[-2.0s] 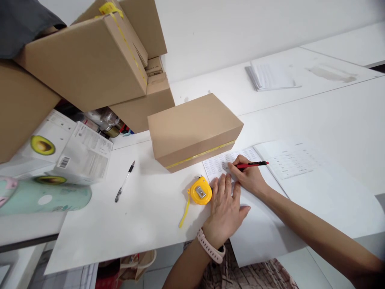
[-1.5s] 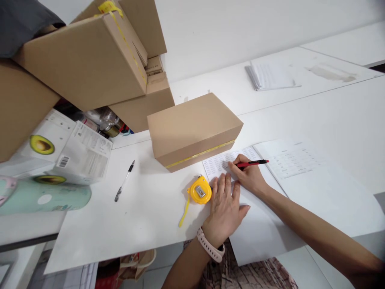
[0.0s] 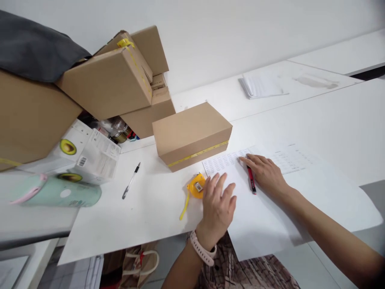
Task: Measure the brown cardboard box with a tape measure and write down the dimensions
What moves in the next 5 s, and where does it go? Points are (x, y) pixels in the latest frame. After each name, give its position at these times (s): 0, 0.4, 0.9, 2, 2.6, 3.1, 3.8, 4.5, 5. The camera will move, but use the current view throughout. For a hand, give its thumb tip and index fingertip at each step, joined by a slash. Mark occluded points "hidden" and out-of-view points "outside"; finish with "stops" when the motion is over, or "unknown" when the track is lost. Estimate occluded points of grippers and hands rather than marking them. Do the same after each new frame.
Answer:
brown cardboard box with yellow tape: (192, 136) (192, 136) (192, 136) (192, 136) (192, 136) (192, 136) (192, 136) (192, 136) (203, 141)
yellow tape measure: (197, 186) (209, 193) (158, 166) (141, 141) (184, 181) (213, 173) (231, 177) (169, 190) (142, 167)
left hand: (231, 195)/(232, 184) (213, 202)/(207, 183) (154, 172)/(147, 155) (131, 137)/(139, 140) (187, 185)/(178, 176) (212, 167)/(218, 165) (234, 173)/(228, 168) (180, 194)/(157, 175) (145, 168)/(138, 156)
right hand: (256, 166)/(241, 159) (226, 183)/(217, 177) (252, 115)/(257, 124) unknown

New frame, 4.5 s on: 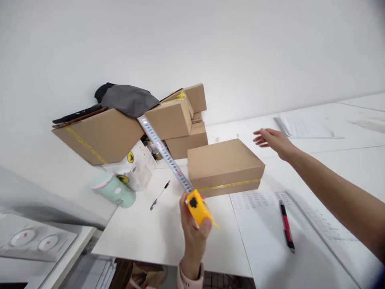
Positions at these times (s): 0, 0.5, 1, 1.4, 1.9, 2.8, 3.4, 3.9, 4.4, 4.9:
brown cardboard box with yellow tape: (224, 167) (235, 172) (232, 157) (231, 158) (231, 159) (228, 174) (222, 165) stops
yellow tape measure: (199, 209) (181, 182) (226, 216) (240, 238) (245, 248) (253, 267) (263, 281) (263, 276) (227, 217) (218, 211)
red and black pen: (286, 226) (286, 226) (286, 226) (286, 226) (286, 226) (286, 226) (286, 226) (286, 226) (290, 232) (291, 207)
left hand: (209, 215)/(189, 193) (185, 183)/(178, 172) (233, 228)/(219, 193) (248, 254)/(236, 215) (254, 268)/(240, 223) outside/(248, 238) outside/(263, 253) outside/(244, 233) (230, 226)/(222, 201) (252, 236)/(250, 220)
right hand: (257, 129)/(253, 135) (258, 154)/(256, 145) (249, 134)/(244, 138) (248, 139)/(236, 132) (246, 141)/(226, 135) (232, 161)/(234, 148) (321, 130)/(290, 131) (267, 220)/(260, 214) (283, 212)/(275, 212) (273, 194)/(266, 200)

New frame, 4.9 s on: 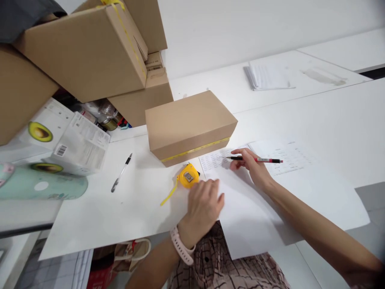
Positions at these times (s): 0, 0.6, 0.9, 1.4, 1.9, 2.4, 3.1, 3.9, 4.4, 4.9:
red and black pen: (255, 160) (251, 159) (251, 152) (249, 158) (248, 158) (249, 157) (250, 156) (252, 155) (252, 155) (253, 177)
left hand: (220, 192)/(219, 178) (240, 194)/(230, 175) (239, 194)/(231, 174) (240, 193)/(231, 174) (240, 193)/(232, 175) (239, 193)/(231, 174) (239, 193)/(231, 174) (240, 193)/(231, 174) (240, 193)/(231, 174) (238, 194)/(233, 177)
right hand: (241, 150)/(233, 156) (228, 156)/(237, 161) (230, 153)/(236, 157) (230, 158)/(235, 162) (228, 159)/(235, 162) (228, 158)/(236, 162) (230, 158)/(236, 162) (230, 157)/(238, 161) (231, 156)/(239, 160) (257, 170)/(243, 162)

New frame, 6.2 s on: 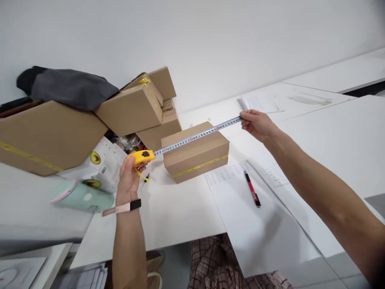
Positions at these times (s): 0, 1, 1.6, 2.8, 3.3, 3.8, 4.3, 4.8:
brown cardboard box with yellow tape: (195, 152) (195, 152) (195, 152) (195, 152) (198, 152) (201, 144) stops
yellow tape measure: (142, 158) (152, 155) (211, 201) (209, 175) (173, 185) (171, 173) (218, 194) (226, 200)
left hand: (134, 155)/(137, 153) (145, 150)/(150, 151) (217, 204)/(208, 184) (210, 171)/(212, 169) (174, 183)/(169, 176) (179, 170)/(169, 160) (226, 200)/(218, 185) (237, 210)/(224, 191)
right hand: (239, 114)/(243, 116) (211, 129)/(212, 136) (205, 124)/(210, 129) unknown

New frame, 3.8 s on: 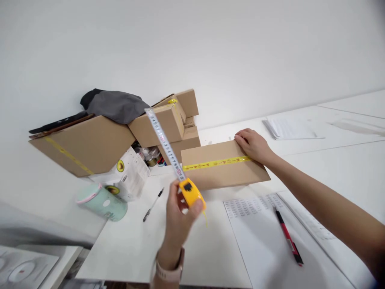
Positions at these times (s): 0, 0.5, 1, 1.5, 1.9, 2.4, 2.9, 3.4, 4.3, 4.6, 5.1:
brown cardboard box with yellow tape: (223, 165) (223, 164) (222, 166) (221, 180) (216, 171) stops
yellow tape measure: (192, 195) (245, 233) (253, 241) (250, 269) (256, 277) (261, 283) (255, 261) (233, 229) (226, 225) stops
red and black pen: (288, 236) (288, 236) (288, 236) (288, 236) (288, 236) (288, 236) (284, 229) (294, 203) (286, 203) stops
left hand: (203, 196)/(191, 181) (260, 247)/(245, 221) (272, 263)/(251, 230) outside/(249, 249) outside/(254, 253) outside/(246, 240) (266, 287)/(247, 231) (235, 233)/(231, 210) (289, 253)/(272, 222) stops
right hand: (236, 135)/(236, 142) (238, 141)/(223, 135) (237, 144)/(222, 142) (234, 169)/(239, 159) (262, 170)/(248, 162) (266, 241)/(267, 248) (279, 213)/(274, 212) (272, 197)/(278, 209) (263, 199)/(271, 208) stops

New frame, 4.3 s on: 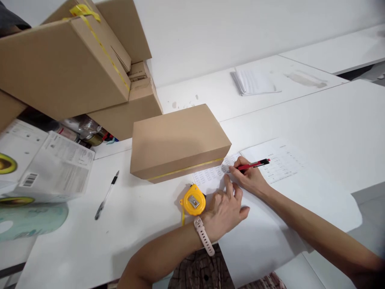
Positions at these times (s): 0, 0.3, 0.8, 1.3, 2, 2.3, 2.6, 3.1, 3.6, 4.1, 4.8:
yellow tape measure: (194, 201) (194, 201) (194, 201) (194, 201) (194, 201) (194, 201) (194, 201) (194, 201) (194, 201) (209, 212) (99, 154)
red and black pen: (250, 165) (248, 167) (248, 167) (248, 166) (249, 165) (250, 164) (251, 164) (255, 164) (251, 197) (256, 207) (256, 207)
left hand: (247, 208)/(235, 184) (247, 207)/(236, 185) (248, 207)/(236, 184) (247, 207)/(236, 184) (247, 206)/(235, 184) (247, 207)/(235, 184) (247, 207)/(235, 185) (247, 207)/(235, 184) (239, 212)/(236, 196) (212, 221)/(208, 196) (85, 156)/(94, 151)
right hand: (229, 166)/(236, 172) (227, 167)/(235, 173) (228, 168)/(235, 173) (228, 167)/(235, 173) (229, 167)/(236, 172) (229, 166)/(236, 171) (230, 166)/(238, 171) (233, 164)/(239, 169) (252, 184)/(235, 176) (232, 205)/(219, 196) (233, 107)/(237, 116)

